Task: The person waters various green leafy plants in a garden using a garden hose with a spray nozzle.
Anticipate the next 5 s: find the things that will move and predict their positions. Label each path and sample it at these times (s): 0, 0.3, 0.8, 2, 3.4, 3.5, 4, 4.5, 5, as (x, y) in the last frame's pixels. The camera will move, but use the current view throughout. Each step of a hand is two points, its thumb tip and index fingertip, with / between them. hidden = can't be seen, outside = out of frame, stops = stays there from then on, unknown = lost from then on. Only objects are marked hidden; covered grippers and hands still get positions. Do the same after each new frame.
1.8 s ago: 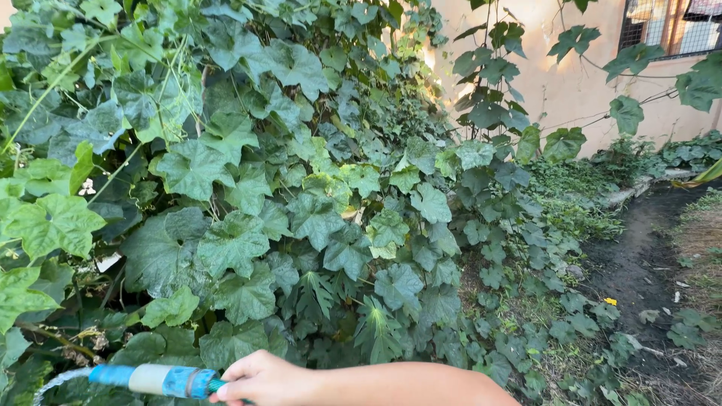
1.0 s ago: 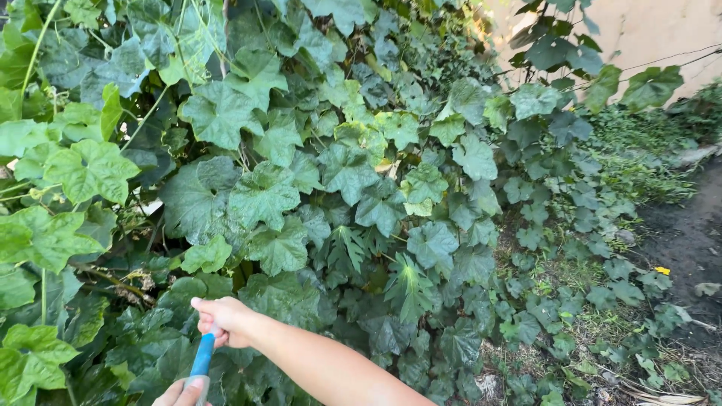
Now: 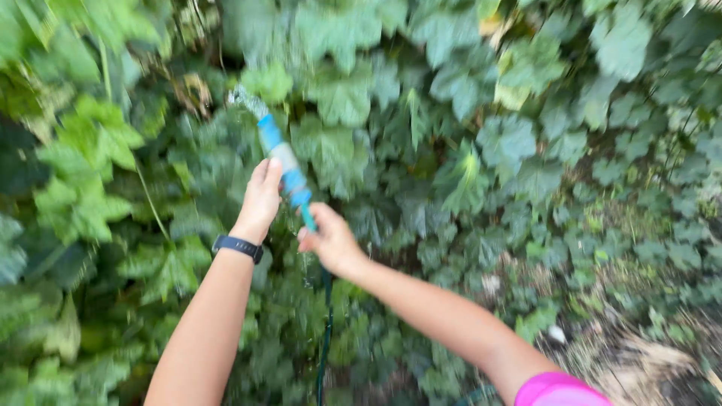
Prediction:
green garden hose with blue spray nozzle: (284, 160) (409, 191) (456, 262) (445, 218) (468, 238) (469, 247) (486, 274) (473, 278) (415, 269)
left hand: (277, 164)/(278, 162) (271, 330)/(275, 320) outside outside outside outside outside outside outside
right hand: (300, 232)/(299, 216) (415, 249)/(413, 232) (470, 295)/(468, 294) (457, 262)/(453, 252) (480, 270)/(475, 267) (484, 277)/(478, 275) (499, 299)/(494, 299) (488, 304)/(484, 302) (436, 297)/(432, 291)

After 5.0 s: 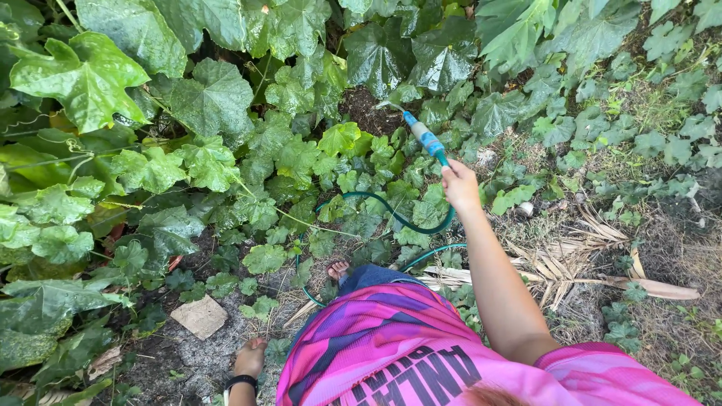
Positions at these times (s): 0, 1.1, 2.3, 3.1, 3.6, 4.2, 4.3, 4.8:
green garden hose with blue spray nozzle: (425, 135) (365, 133) (393, 136) (355, 160) (349, 176) (291, 232) (274, 250) (218, 299)
left hand: (266, 337)/(256, 337) (272, 360)/(264, 361) (263, 360)/(260, 360) (273, 350)/(266, 349) (277, 365)/(269, 365) (278, 380)/(272, 377) (280, 396)/(274, 393) outside
right hand: (443, 169)/(439, 162) (378, 165)/(378, 158) (396, 165)/(398, 159) (383, 174)/(380, 170) (372, 194)/(368, 189) (332, 244)/(326, 234) (314, 263)/(307, 252) (256, 313)/(253, 300)

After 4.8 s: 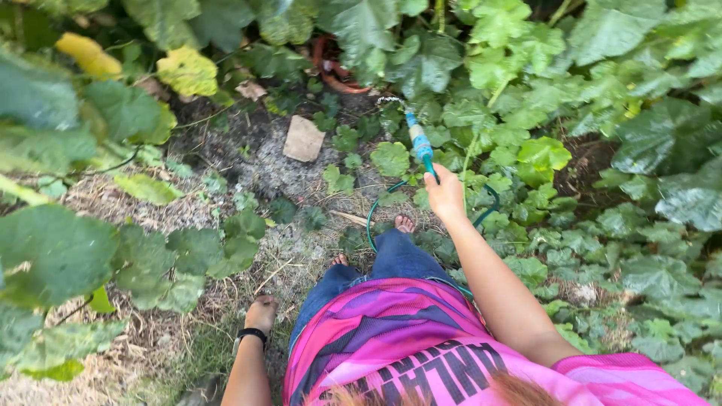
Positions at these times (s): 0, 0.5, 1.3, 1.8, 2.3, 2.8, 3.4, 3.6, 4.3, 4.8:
green garden hose with blue spray nozzle: (419, 138) (388, 147) (354, 121) (366, 129) (362, 140) (244, 110) (237, 129) (244, 151) (271, 167) (64, 101)
left hand: (277, 298)/(271, 295) (266, 338)/(263, 338) (263, 346)/(259, 343) (268, 346)/(263, 344) (270, 344)/(264, 342) (285, 369)/(281, 369) (286, 362)/(282, 362) (285, 364)/(281, 363) (284, 361)/(281, 361) (272, 355)/(269, 355)
right hand: (426, 175)/(429, 166) (398, 178)/(400, 171) (367, 158)/(368, 146) (381, 161)/(383, 151) (377, 164)/(379, 157) (284, 134)/(277, 121) (281, 168)/(273, 152) (283, 166)/(274, 150) (303, 175)/(294, 163) (209, 162)/(193, 141)

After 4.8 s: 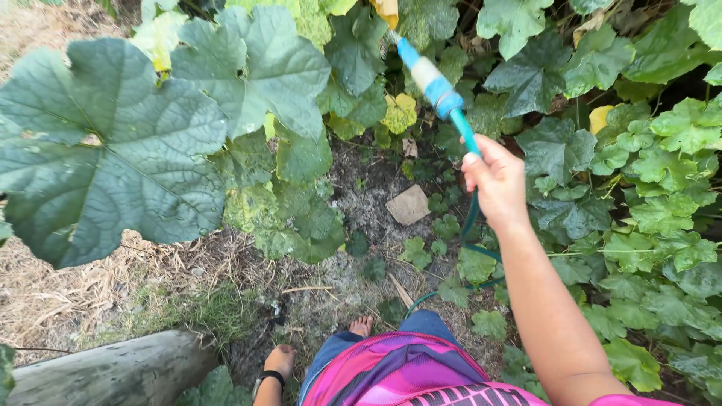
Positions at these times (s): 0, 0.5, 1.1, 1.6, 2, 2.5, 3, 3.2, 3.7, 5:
green garden hose with blue spray nozzle: (430, 80) (431, 64) (404, 87) (399, 110) (368, 138) (354, 221) (348, 207) (340, 235) (327, 237) (419, 260)
left hand: (299, 344)/(292, 343) (305, 342)/(297, 343) (299, 344)/(292, 343) (299, 350)/(292, 349) (299, 347)/(290, 346) (305, 352)/(300, 353) (339, 385)/(334, 383) outside outside (317, 398)/(310, 394)
right hand: (466, 158)/(463, 142) (475, 143)/(472, 121) (457, 156)/(453, 135) (449, 170)/(444, 152) (439, 198)/(431, 175) (421, 258)/(414, 238) (434, 272)/(424, 242) (430, 288)/(418, 258) (413, 287)/(400, 258) (453, 296)/(450, 284)

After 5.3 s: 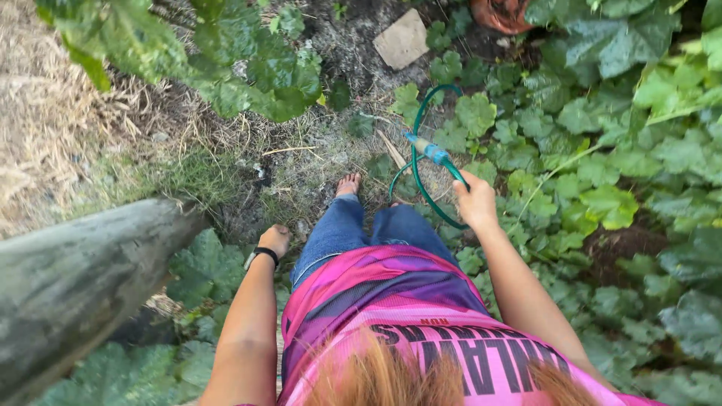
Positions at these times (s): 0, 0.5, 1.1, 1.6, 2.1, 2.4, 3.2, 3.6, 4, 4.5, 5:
green garden hose with blue spray nozzle: (429, 149) (525, 225) (480, 360) (700, 401) outside outside (668, 397) outside outside outside outside
left hand: (291, 234)/(286, 232) (300, 185)/(296, 179) (331, 201)/(328, 194) (438, 276)/(485, 256) (507, 348)/(564, 338) (477, 313)/(486, 309) (443, 256)/(446, 234) (450, 261)/(451, 229) (453, 325)/(450, 294) outside/(451, 403) outside
right hand: (456, 184)/(458, 172) (520, 274)/(519, 269) (469, 375)/(469, 371) outside outside outside outside outside outside outside outside

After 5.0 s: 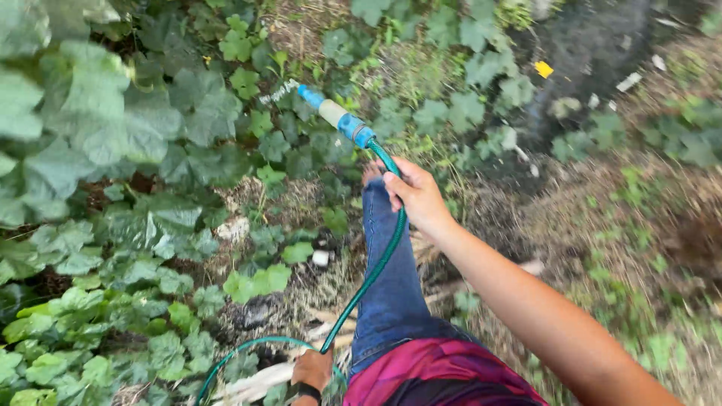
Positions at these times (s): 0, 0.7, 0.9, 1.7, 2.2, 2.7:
green garden hose with blue spray nozzle: (338, 117) outside outside outside outside outside
left hand: (331, 355)/(328, 348) (349, 240)/(335, 255) (359, 195)/(345, 215) (382, 38)/(382, 63) (390, 39)/(392, 67) (381, 31)/(386, 63)
right hand: (387, 177)/(378, 167) outside outside outside outside outside

